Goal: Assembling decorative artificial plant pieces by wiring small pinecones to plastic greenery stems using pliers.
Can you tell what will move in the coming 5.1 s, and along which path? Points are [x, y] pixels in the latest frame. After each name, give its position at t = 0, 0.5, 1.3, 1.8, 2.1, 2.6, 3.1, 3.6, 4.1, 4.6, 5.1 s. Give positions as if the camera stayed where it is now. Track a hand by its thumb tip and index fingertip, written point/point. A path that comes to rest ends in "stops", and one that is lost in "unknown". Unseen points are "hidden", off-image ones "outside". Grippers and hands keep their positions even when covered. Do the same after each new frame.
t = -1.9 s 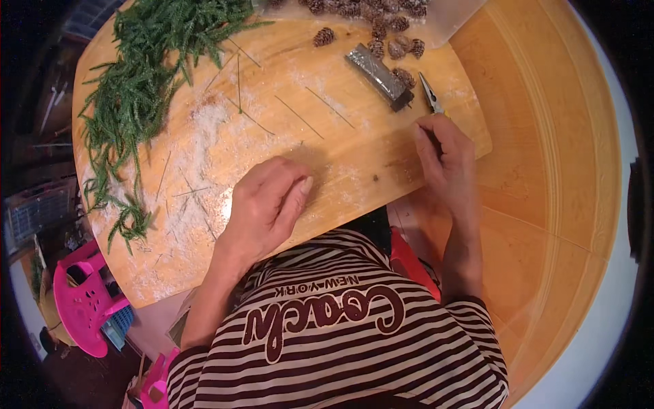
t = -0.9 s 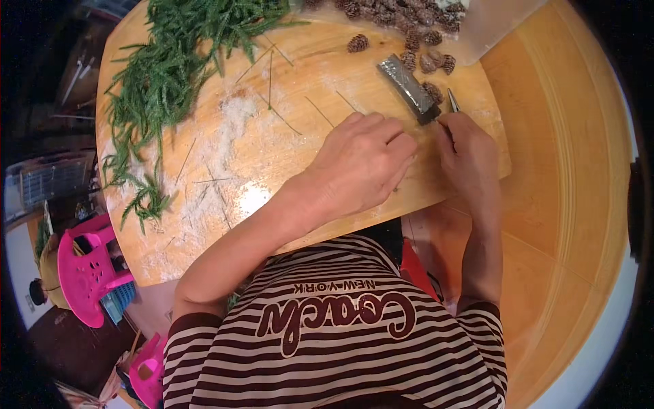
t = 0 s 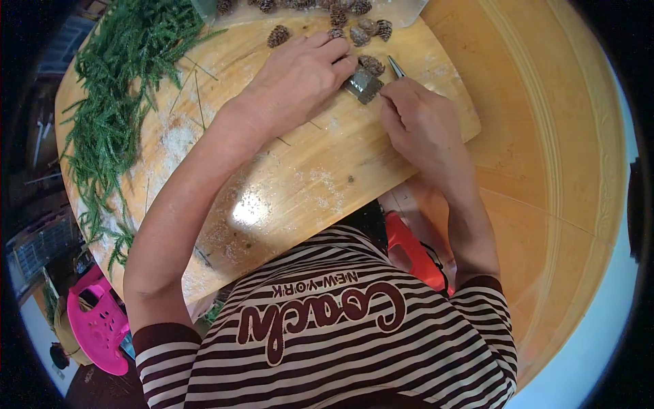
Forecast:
bunch of thin brown wires: hidden hidden [383, 102] [378, 100] [378, 103] [387, 111] [405, 121] [401, 123] [303, 97] stops
left hand: [334, 82]/[344, 67] [341, 91]/[354, 67] [355, 99]/[362, 66] [355, 102]/[362, 63] [357, 99]/[368, 66] [358, 102]/[367, 68] [374, 105]/[379, 99] [307, 105]/[317, 67] [262, 123]/[264, 94] [261, 115]/[263, 87] [314, 190]/[316, 153]
right hand: [387, 102]/[389, 97] [377, 96]/[380, 90] [391, 109]/[407, 107] [382, 106]/[401, 102] [390, 114]/[402, 115] [405, 128]/[415, 131] [429, 144]/[442, 150] [428, 156]/[440, 164] [330, 119]/[341, 121] [341, 114]/[356, 112] [274, 220]/[270, 201]

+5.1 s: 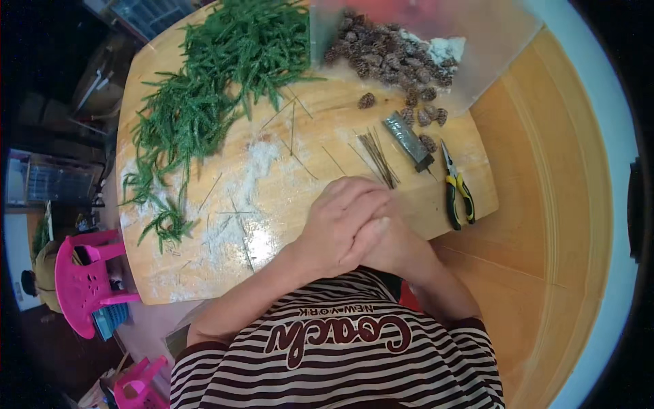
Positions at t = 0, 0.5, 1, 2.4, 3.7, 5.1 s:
green plastic sprig ring: hidden hidden hidden [257, 82] [260, 111] [260, 111]
left hand: [379, 220]/[385, 195] [337, 249]/[345, 220] [336, 238]/[343, 219] [267, 114]/[265, 108] [276, 167]/[280, 153] [356, 150]/[357, 143]
right hand: [337, 238]/[336, 223] [302, 268]/[298, 257] [319, 263]/[321, 259] [337, 244]/[339, 240] [352, 246]/[351, 241] [396, 164]/[399, 161]

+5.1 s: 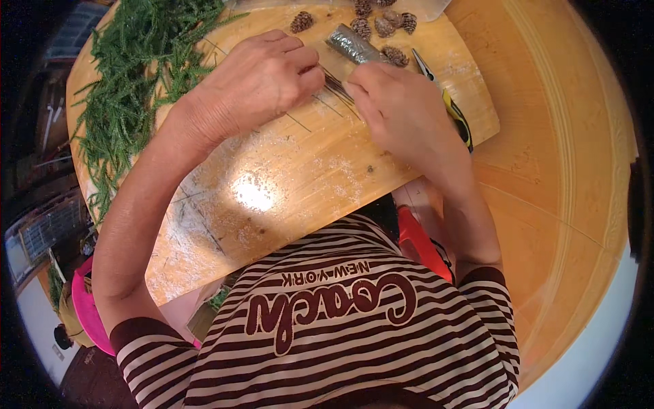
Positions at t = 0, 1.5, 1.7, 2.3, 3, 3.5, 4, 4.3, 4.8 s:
small brown pinecone: [301, 22] [290, 89] [291, 122] [290, 155] [287, 157] [289, 158] [291, 162] [295, 158] [303, 151]
single thin brown wire: hidden [329, 107] [292, 123] [288, 154] [287, 150] [291, 151] [294, 151] [297, 151] [307, 153]
left hand: [300, 86]/[298, 77] [299, 104]/[293, 81] [307, 140]/[292, 105] [305, 174]/[286, 137] [302, 170]/[287, 140] [303, 168]/[290, 147] [298, 172]/[286, 146] [303, 172]/[291, 140] [281, 139]/[300, 128]
right hand: [358, 92]/[362, 87] [350, 115]/[345, 108] [335, 147]/[328, 137] [326, 175]/[319, 167] [328, 172]/[316, 165] unknown

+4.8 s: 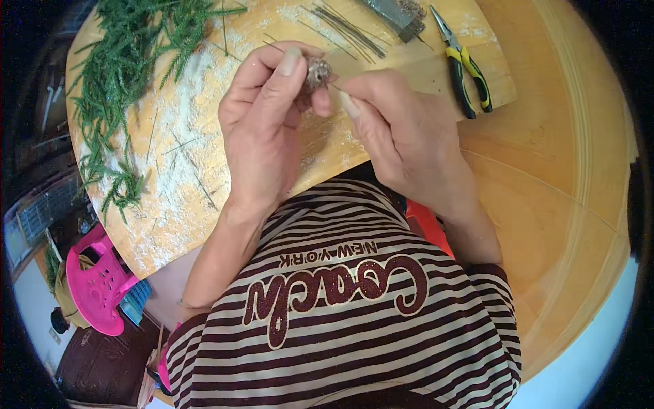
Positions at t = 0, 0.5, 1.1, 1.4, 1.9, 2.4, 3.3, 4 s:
small brown pinecone: [316, 74] [310, 83] [302, 87] [300, 85] [296, 87] [310, 96] [309, 103] [323, 126]
single thin brown wire: [321, 77] [315, 87] [309, 88] [307, 87] [304, 89] [313, 97] [328, 105] [328, 130]
left hand: [293, 56]/[313, 51] [285, 53]/[312, 61] [281, 64]/[303, 68] [281, 63]/[301, 68] [275, 62]/[293, 70] [294, 64]/[313, 70] [326, 105]/[325, 94] [320, 122]/[333, 102]
right hand: [351, 104]/[345, 86] [339, 113]/[336, 104] [336, 112]/[336, 104] [331, 114]/[333, 106] [335, 106]/[333, 106] [352, 118]/[349, 114] [364, 117]/[372, 111] [336, 96]/[324, 99]

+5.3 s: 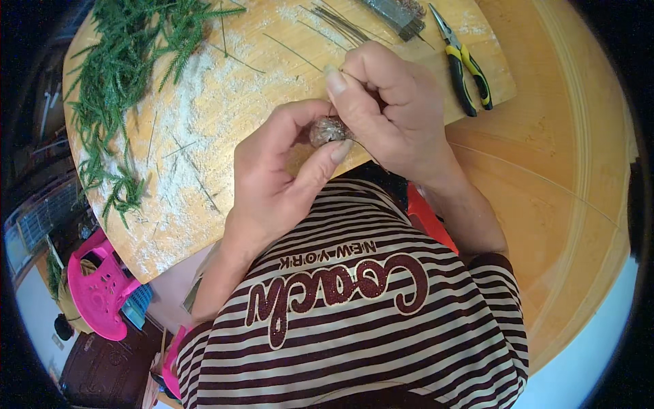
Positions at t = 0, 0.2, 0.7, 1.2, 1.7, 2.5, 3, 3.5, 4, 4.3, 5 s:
small brown pinecone: [328, 132] [329, 133] [330, 134] [306, 142] [310, 152] [288, 180] [288, 182] [293, 178] [287, 174] [292, 177] [282, 151]
single thin brown wire: [336, 123] [336, 124] [337, 125] [324, 133] [320, 143] [292, 151] [294, 153] [299, 152] [294, 159] [294, 162] [287, 129]
left hand: [343, 147]/[330, 109] [342, 148]/[330, 116] [340, 141]/[329, 118] [312, 147]/[320, 130] [299, 144]/[325, 136] [266, 158]/[313, 150] [271, 162]/[312, 154] [277, 163]/[315, 158] [276, 181]/[308, 164] [286, 189]/[303, 164] [291, 168]/[298, 141]
right hand: [332, 79]/[357, 99] [331, 80]/[358, 99] [332, 76]/[358, 99] [326, 90]/[350, 108] [328, 120]/[334, 132] [305, 167]/[297, 151] [304, 166]/[293, 152] [307, 162]/[307, 149] [304, 173]/[312, 157] [305, 175]/[331, 170] [294, 139]/[314, 134]

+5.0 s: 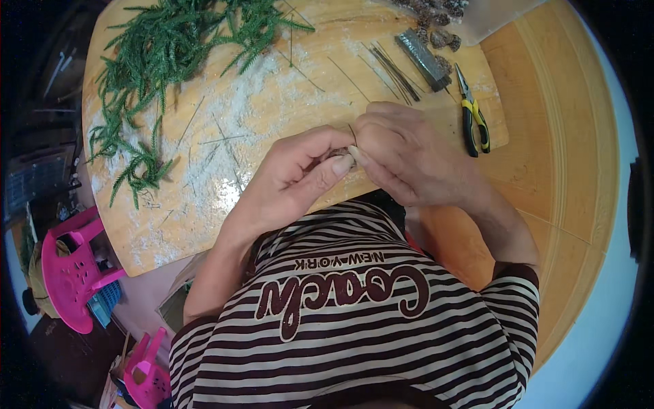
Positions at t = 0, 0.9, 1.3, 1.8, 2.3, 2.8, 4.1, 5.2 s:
small brown pinecone: [342, 158] [338, 152] [299, 132] [330, 127] [369, 125] [366, 124] [355, 113] [385, 102]
single thin brown wire: [354, 141] [345, 131] [307, 111] [333, 107] [371, 108] [363, 106] [355, 93] [383, 83]
green plastic sprig ring: [259, 26] [259, 26] [259, 26] [259, 26] [260, 16] [237, 15] [258, 71] [346, 128]
left hand: [350, 174]/[355, 153] [341, 161]/[339, 146] [307, 138]/[301, 123] [329, 145]/[327, 109] [269, 32]/[259, 26] [222, 39]/[219, 31] [233, 89]/[248, 67] [327, 116]/[334, 106]
right hand: [359, 150]/[378, 149] [343, 144]/[370, 144] [375, 104]/[379, 102] [332, 131]/[328, 119] [368, 134]/[366, 116] [365, 136]/[360, 115] [355, 121]/[344, 94] [389, 114]/[365, 91]

